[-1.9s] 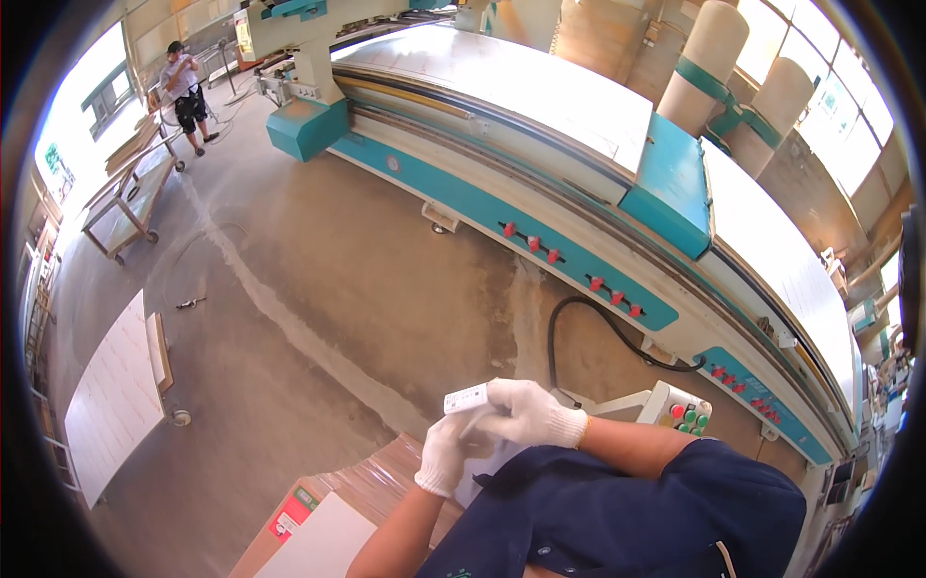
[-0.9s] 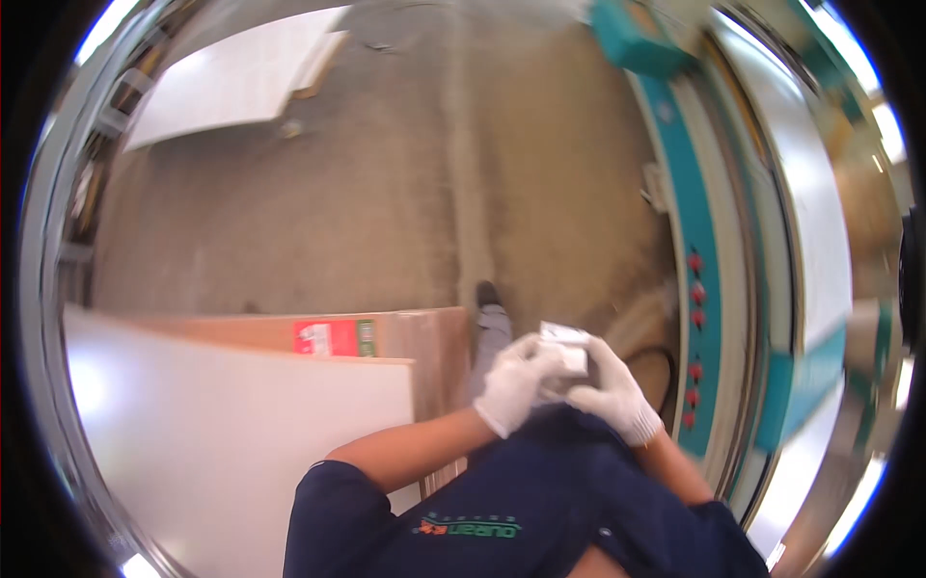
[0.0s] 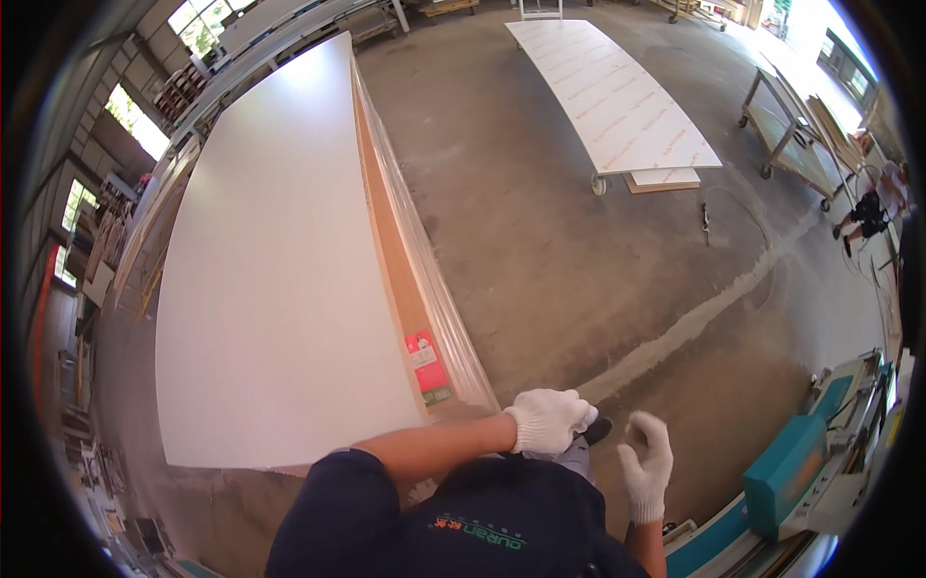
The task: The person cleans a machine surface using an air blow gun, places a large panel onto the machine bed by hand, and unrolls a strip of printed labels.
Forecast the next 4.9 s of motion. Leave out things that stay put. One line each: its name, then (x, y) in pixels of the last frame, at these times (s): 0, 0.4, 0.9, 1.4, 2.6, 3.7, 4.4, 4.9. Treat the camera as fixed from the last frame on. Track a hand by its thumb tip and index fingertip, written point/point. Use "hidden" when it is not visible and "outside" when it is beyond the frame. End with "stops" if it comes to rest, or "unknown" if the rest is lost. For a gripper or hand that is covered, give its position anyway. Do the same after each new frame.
roll of white printed labels: hidden hidden hidden (605, 185) (562, 185) (581, 166) (545, 185) (551, 188)
left hand: (581, 424)/(582, 418) (635, 396)/(637, 376) (670, 272)/(680, 247) (595, 187)/(583, 175) (566, 183)/(539, 171) (576, 169)/(545, 148) (547, 184)/(513, 170) (548, 192)/(524, 174)
right hand: (621, 451)/(630, 423) (636, 387)/(637, 353) (664, 263)/(647, 260) (608, 197)/(598, 183) (575, 186)/(572, 170) (583, 174)/(574, 166) (556, 195)/(550, 183) (562, 194)/(550, 181)

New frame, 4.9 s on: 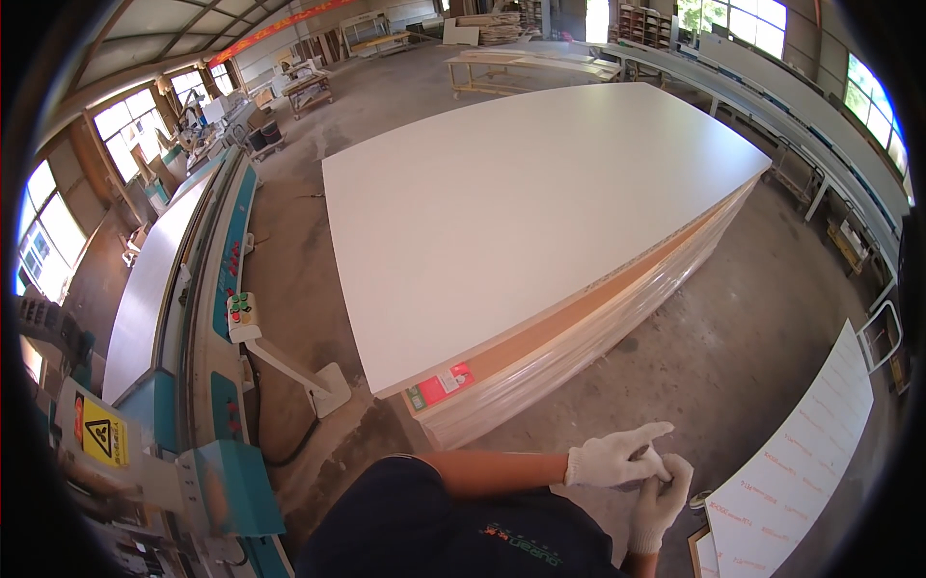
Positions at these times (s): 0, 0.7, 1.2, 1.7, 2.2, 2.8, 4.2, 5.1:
roll of white printed labels: (655, 464) (652, 461) (651, 462) (663, 464) (674, 475) (677, 479) (508, 259) (477, 267)
left hand: (648, 463)/(667, 432) (651, 462)/(669, 431) (650, 466)/(666, 432) (659, 459)/(675, 422) (662, 475)/(686, 444) (668, 479)/(696, 452) (509, 252)/(499, 238) (645, 497)/(647, 467)
right hand: (652, 476)/(664, 460) (649, 480)/(662, 465) (653, 480)/(663, 467) (659, 480)/(683, 459) (666, 489)/(690, 475) (662, 496)/(684, 481) (620, 514)/(640, 494) (598, 515)/(610, 499)

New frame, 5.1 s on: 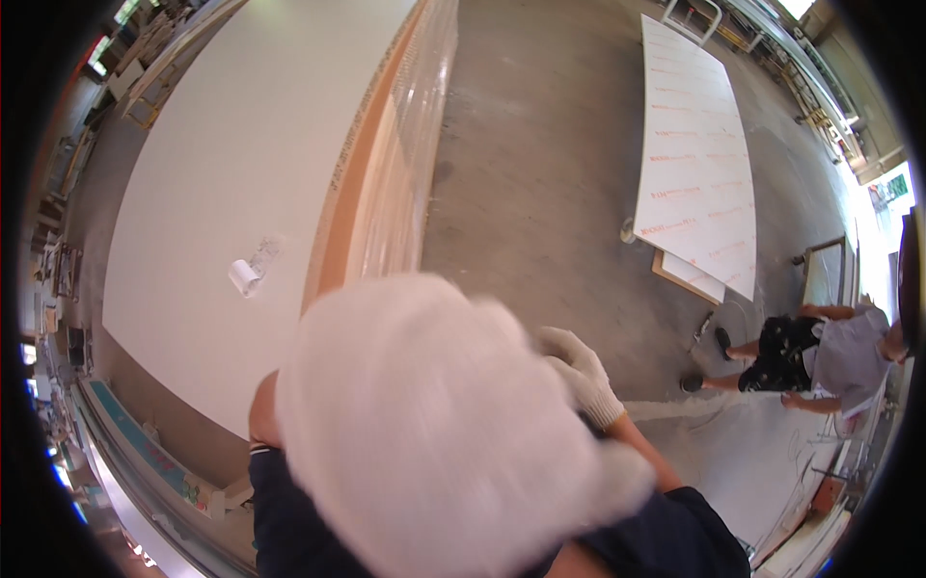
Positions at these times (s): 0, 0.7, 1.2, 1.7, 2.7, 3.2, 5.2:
left hand: (537, 440)/(500, 418) (570, 556)/(559, 526) (638, 437)/(629, 424) (425, 423)/(417, 431) (601, 279)/(595, 278) (625, 317)/(620, 319) unknown
right hand: (545, 363)/(540, 336) (533, 366)/(528, 340) (545, 364)/(537, 343) (640, 363)/(638, 347) (650, 392)/(650, 391) (619, 418)/(622, 418) unknown

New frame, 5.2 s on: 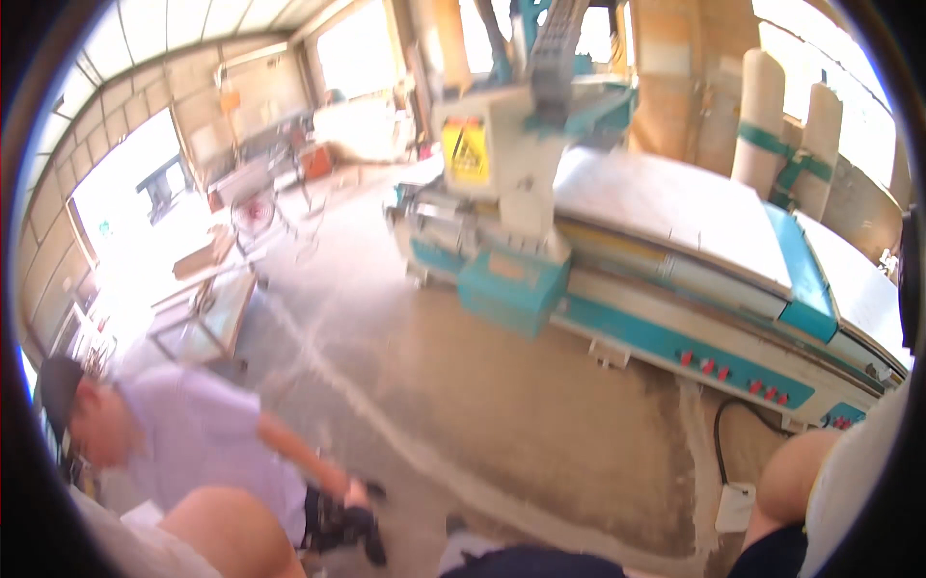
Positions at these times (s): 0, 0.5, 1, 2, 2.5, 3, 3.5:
right hand: (799, 505)/(865, 410) (762, 551)/(805, 509) outside outside unknown

